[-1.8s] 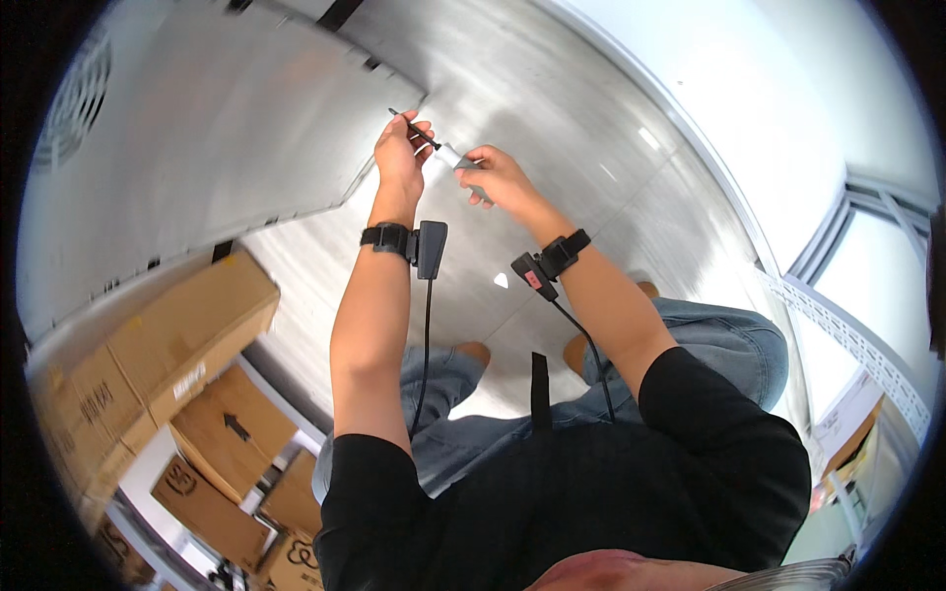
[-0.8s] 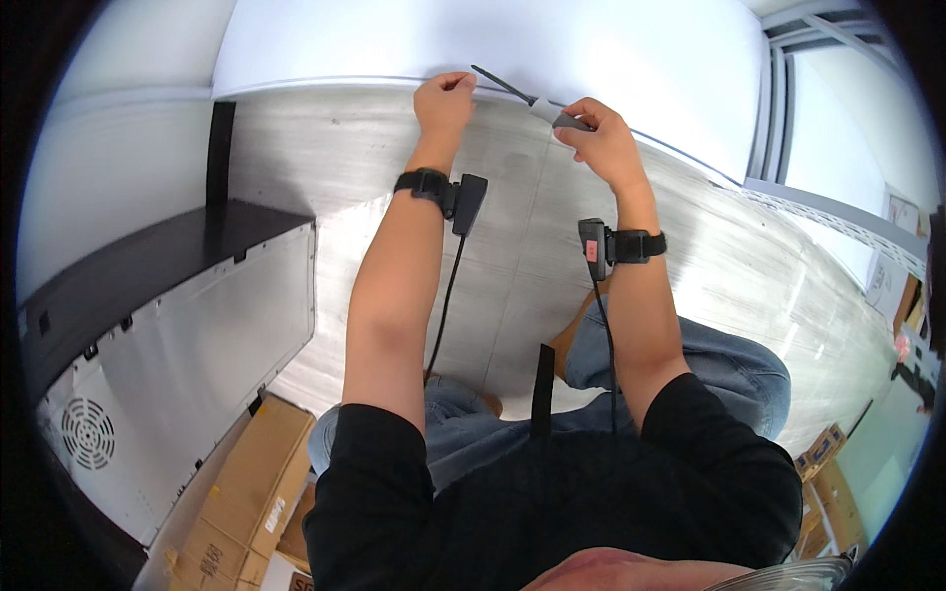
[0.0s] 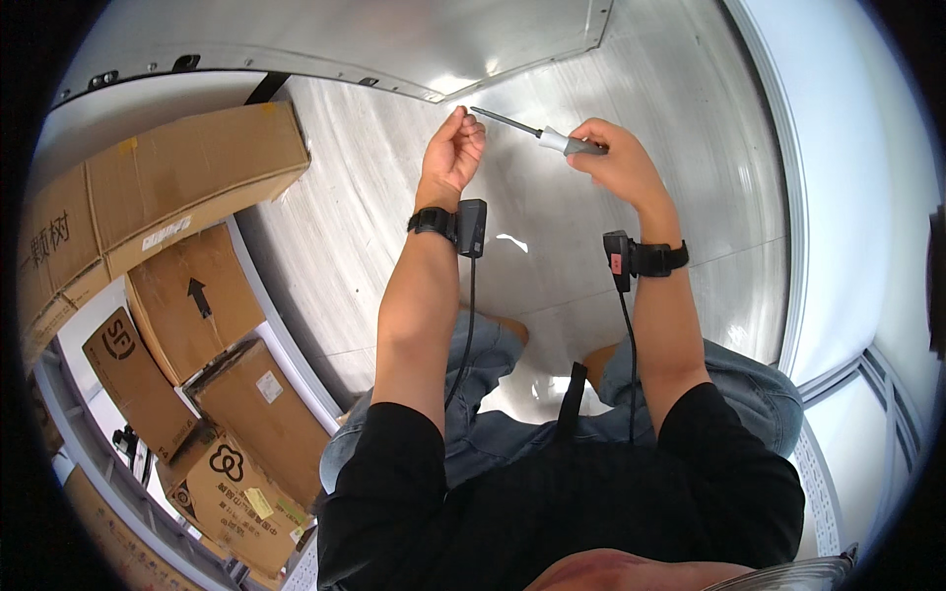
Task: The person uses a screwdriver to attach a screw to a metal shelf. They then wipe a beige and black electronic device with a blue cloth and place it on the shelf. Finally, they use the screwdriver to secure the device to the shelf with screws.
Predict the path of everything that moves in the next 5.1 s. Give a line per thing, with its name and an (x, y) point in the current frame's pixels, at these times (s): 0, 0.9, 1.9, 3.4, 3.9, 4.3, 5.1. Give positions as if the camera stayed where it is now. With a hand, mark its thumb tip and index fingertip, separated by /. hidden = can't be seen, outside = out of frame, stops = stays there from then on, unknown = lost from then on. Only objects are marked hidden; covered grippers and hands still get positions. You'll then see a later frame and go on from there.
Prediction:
gray and white screwdriver: (551, 139) (505, 143) (456, 160) (455, 145) stops
small metal screw: (469, 112) (435, 132) (416, 110) (434, 89) stops
left hand: (457, 107)/(462, 113) (430, 125)/(440, 130) (411, 109)/(423, 109) (428, 89)/(438, 87) (429, 95)/(438, 88) (434, 99)/(439, 89) (442, 104)/(449, 100)
right hand: (575, 157)/(576, 148) (531, 156)/(531, 143) (462, 188)/(477, 176) (464, 163)/(467, 170) (458, 163)/(466, 172) (456, 162)/(459, 173) (461, 159)/(458, 174)

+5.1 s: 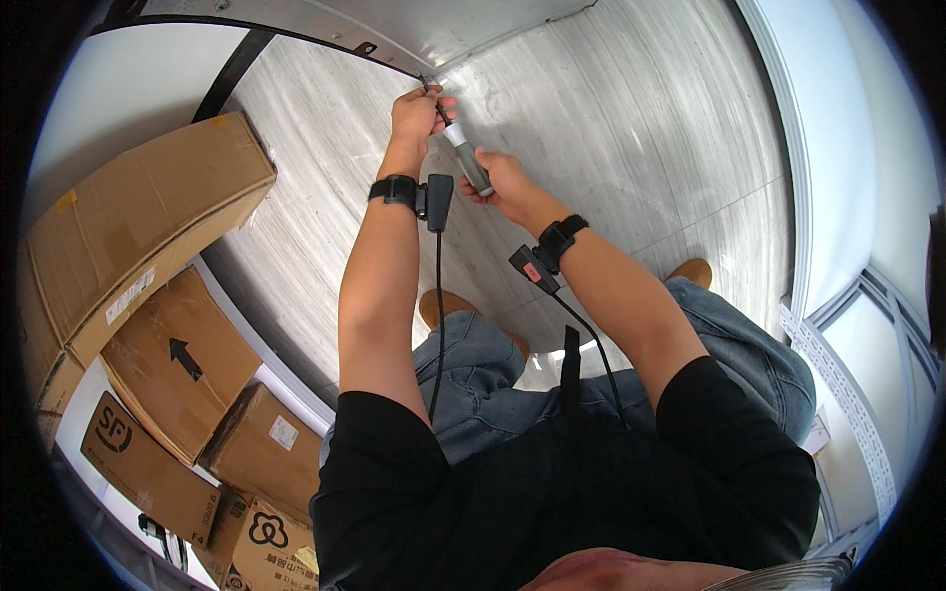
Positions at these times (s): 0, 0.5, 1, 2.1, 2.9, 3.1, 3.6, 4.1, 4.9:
gray and white screwdriver: (455, 136) (458, 136) (455, 134) (455, 132) (465, 135) (489, 137) (539, 110) (804, 237) hidden
left hand: (436, 92)/(442, 87) (434, 92)/(445, 93) (441, 91)/(447, 93) (414, 78)/(434, 74) (416, 75)/(428, 72) (444, 87)/(453, 80) (498, 85)/(501, 76) (697, 191)/(676, 148) unknown
right hand: (470, 150)/(465, 166) (473, 149)/(471, 166) (481, 143)/(469, 169) (467, 150)/(468, 164) (479, 155)/(479, 166) (497, 156)/(499, 166) (542, 123)/(541, 125) (789, 267)/(763, 249) unknown

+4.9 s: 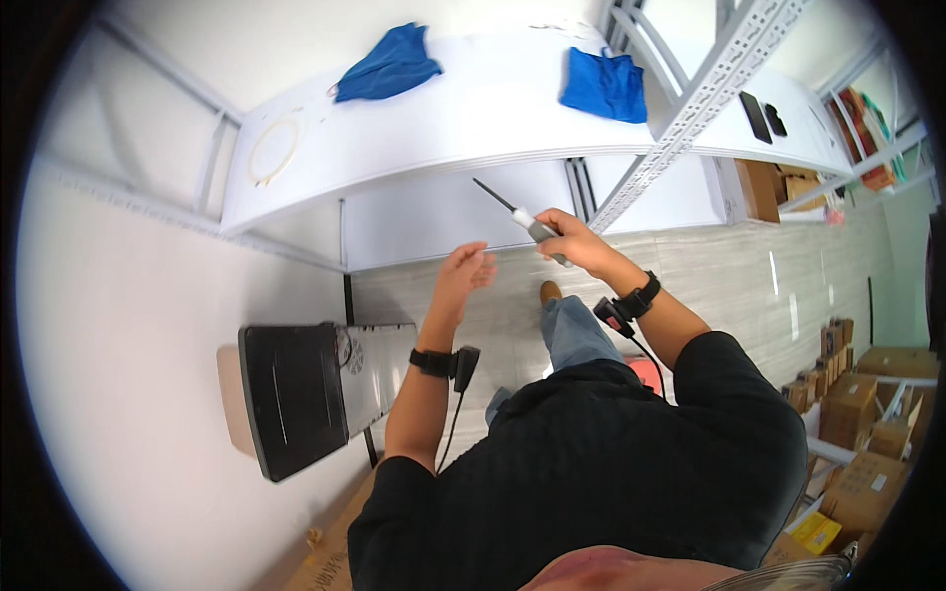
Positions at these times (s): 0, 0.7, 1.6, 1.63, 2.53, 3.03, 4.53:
gray and white screwdriver: (523, 219) (520, 104) (512, 99) (511, 99) (524, 80) stops
blue cloth with white tag: (603, 84) (603, 84) (589, 90) (588, 89) (498, 126) (367, 308) (263, 429)
left hand: (477, 253)/(484, 245) (528, 112)/(527, 117) (523, 112)/(509, 93) (522, 112)/(506, 94) (490, 135)/(476, 126) (376, 313)/(371, 302) (292, 440)/(276, 438)
right hand: (538, 247)/(533, 229) (569, 110)/(577, 96) (603, 109)/(630, 86) (603, 109)/(629, 85) (536, 116)/(518, 75) (394, 287)/(348, 256) (290, 426)/(260, 439)

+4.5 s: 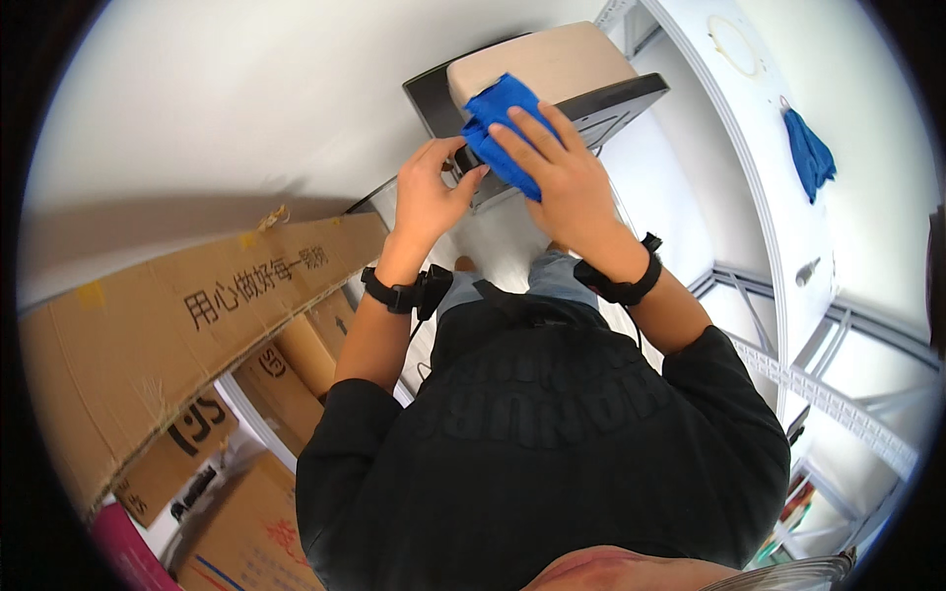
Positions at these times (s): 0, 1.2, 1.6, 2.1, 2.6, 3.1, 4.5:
blue cloth with white tag: (507, 130) (540, 122) (574, 109) (633, 92) (507, 128) (617, 80) (497, 99)
right hand: (538, 175)/(501, 132) (559, 170)/(537, 127) (603, 155)/(576, 113) (656, 113)/(636, 78) (545, 165)/(507, 129) (638, 95)/(618, 61) (532, 137)/(503, 103)

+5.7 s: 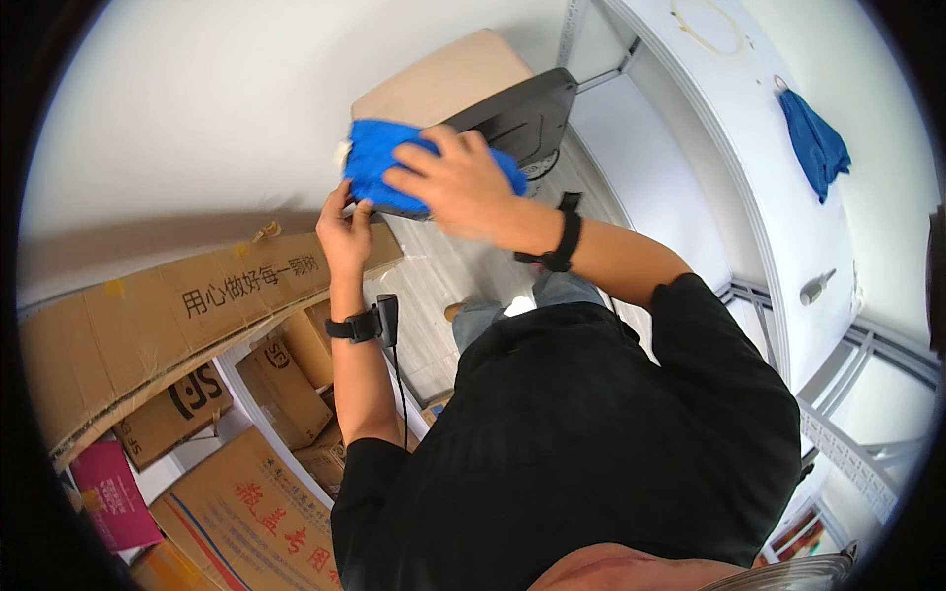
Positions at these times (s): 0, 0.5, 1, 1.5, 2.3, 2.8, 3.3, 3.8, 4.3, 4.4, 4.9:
blue cloth with white tag: (402, 165) (545, 70) (416, 146) (409, 192) (416, 195) (526, 117) (543, 116) (529, 166) (407, 204) (415, 211) (429, 219)
right hand: (438, 186)/(399, 172) (568, 107)/(554, 66) (449, 179)/(404, 156) (431, 202)/(396, 204) (449, 218)/(418, 195) (527, 158)/(519, 116) (549, 149)/(538, 110) (540, 183)/(529, 152) (430, 227)/(400, 209) (439, 230)/(412, 215) (453, 232)/(429, 221)

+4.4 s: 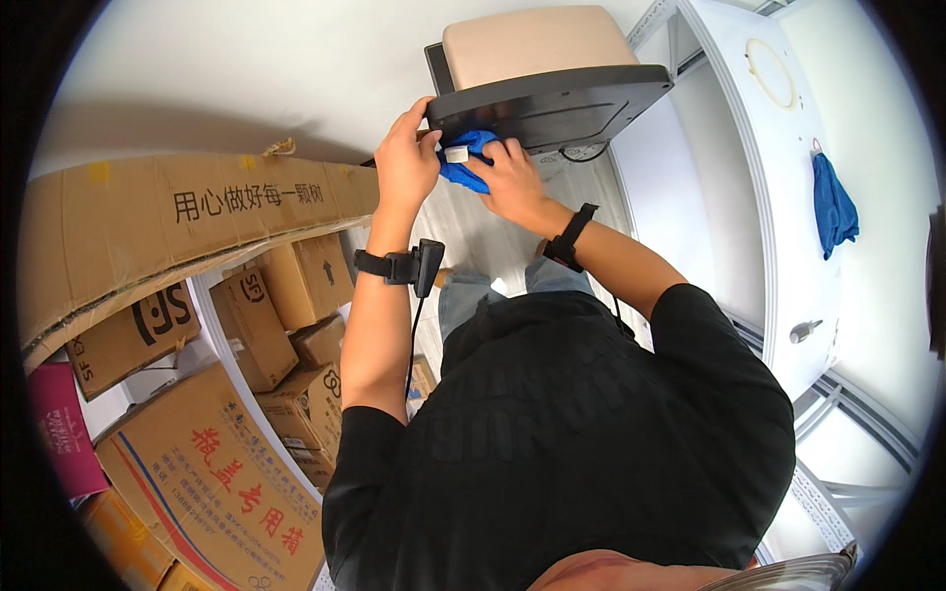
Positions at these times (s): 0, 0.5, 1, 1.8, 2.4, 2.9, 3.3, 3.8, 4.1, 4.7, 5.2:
blue cloth with white tag: (467, 158) (472, 171) (558, 154) (577, 131) (596, 155) (574, 160) (476, 169) (577, 143) (549, 139) (587, 141) (521, 175)
left hand: (432, 134)/(431, 98) (431, 137)/(427, 103) (425, 140)/(423, 107) (419, 136)/(418, 103) (426, 139)/(420, 114) (467, 172)/(459, 157) (460, 162)/(449, 142) (440, 152)/(435, 131) (436, 151)/(430, 128) (428, 150)/(422, 128) (450, 154)/(437, 131)
right hand: (487, 184)/(466, 161) (493, 191)/(473, 173) (572, 175)/(559, 152) (584, 160)/(583, 130) (599, 176)/(599, 144) (565, 170)/(582, 143) (479, 185)/(478, 169) (571, 145)/(585, 132) (551, 157)/(552, 140) (583, 147)/(593, 131) (535, 186)/(522, 178)

